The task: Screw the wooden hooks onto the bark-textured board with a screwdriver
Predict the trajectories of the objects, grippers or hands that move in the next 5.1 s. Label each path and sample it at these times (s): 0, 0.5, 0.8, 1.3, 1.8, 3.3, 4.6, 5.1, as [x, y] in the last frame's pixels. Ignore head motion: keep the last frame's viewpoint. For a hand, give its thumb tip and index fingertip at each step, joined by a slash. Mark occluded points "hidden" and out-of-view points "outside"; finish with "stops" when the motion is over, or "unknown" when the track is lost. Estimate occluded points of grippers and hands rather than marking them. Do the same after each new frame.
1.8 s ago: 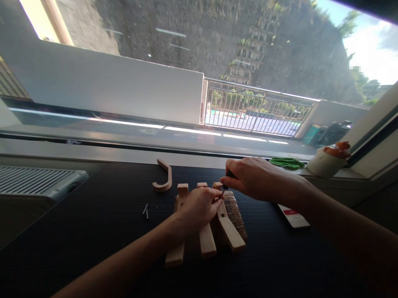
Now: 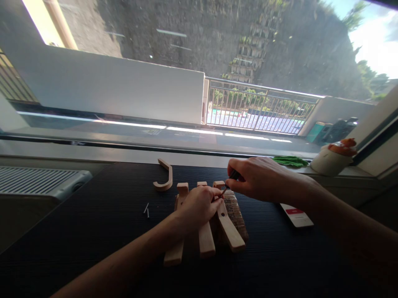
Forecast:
black-handled screwdriver: [231, 181] [231, 185] [233, 181] [233, 180] [232, 180] [222, 177] [230, 179] [253, 188]
left hand: [222, 198]/[224, 203] [222, 198]/[227, 200] [222, 199]/[226, 201] [223, 199]/[227, 201] [222, 199]/[226, 201] [221, 194]/[222, 198] [222, 194]/[224, 198] [209, 181]/[212, 174]
right hand: [227, 183]/[234, 180] [231, 184]/[236, 181] [234, 186]/[230, 176] [235, 186]/[232, 174] [227, 185]/[233, 179] [225, 179]/[224, 175] [231, 184]/[229, 183] [257, 188]/[251, 190]

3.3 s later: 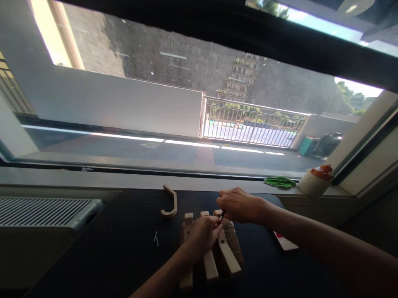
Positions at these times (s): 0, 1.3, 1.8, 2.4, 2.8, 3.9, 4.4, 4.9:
black-handled screwdriver: [223, 213] [229, 214] [247, 221] [244, 239] [242, 240] [245, 238] [245, 238] [252, 234]
left hand: [222, 225]/[223, 228] [223, 226]/[224, 228] [213, 217]/[215, 209] [225, 214]/[228, 213] [226, 214]/[228, 209] [228, 225]/[228, 226] stops
right hand: [226, 214]/[225, 211] [231, 220]/[229, 217] [250, 222]/[246, 222] [246, 243]/[239, 236] [243, 244]/[236, 237] [249, 240]/[240, 234] [249, 240]/[240, 234] [257, 239]/[250, 233]

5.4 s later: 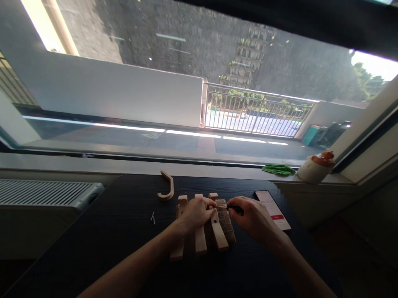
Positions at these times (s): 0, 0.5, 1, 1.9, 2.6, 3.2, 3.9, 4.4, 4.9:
black-handled screwdriver: [231, 208] [230, 205] [223, 203] [217, 197] stops
right hand: [233, 209]/[227, 206] [231, 206]/[226, 205] [229, 202]/[224, 206] [219, 201]/[215, 199] [221, 199]/[218, 196] [222, 199]/[215, 196] [218, 196]/[216, 195] [218, 196]/[217, 196] [217, 199]/[216, 196]

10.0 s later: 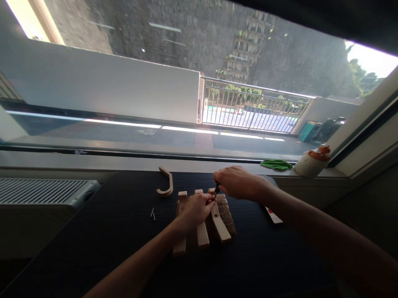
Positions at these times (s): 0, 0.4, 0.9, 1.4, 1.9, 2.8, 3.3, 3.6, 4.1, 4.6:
right hand: [221, 187]/[220, 186] [222, 190]/[219, 187] [220, 192]/[221, 190] [223, 193]/[220, 190] [223, 195]/[216, 184] [221, 189]/[223, 187] [221, 188]/[221, 190] [215, 190]/[223, 187] [216, 186]/[219, 186] [221, 189]/[220, 190]

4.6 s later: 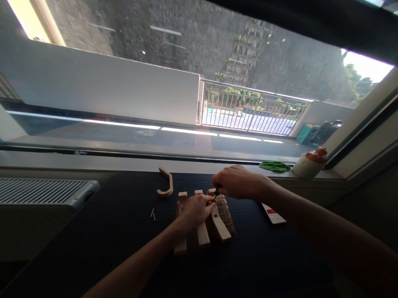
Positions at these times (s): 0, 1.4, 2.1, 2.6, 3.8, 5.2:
right hand: [222, 189]/[221, 190] [221, 190]/[216, 188] [222, 195]/[218, 195] [217, 197]/[217, 197] [218, 199]/[216, 197] [217, 201]/[215, 197]

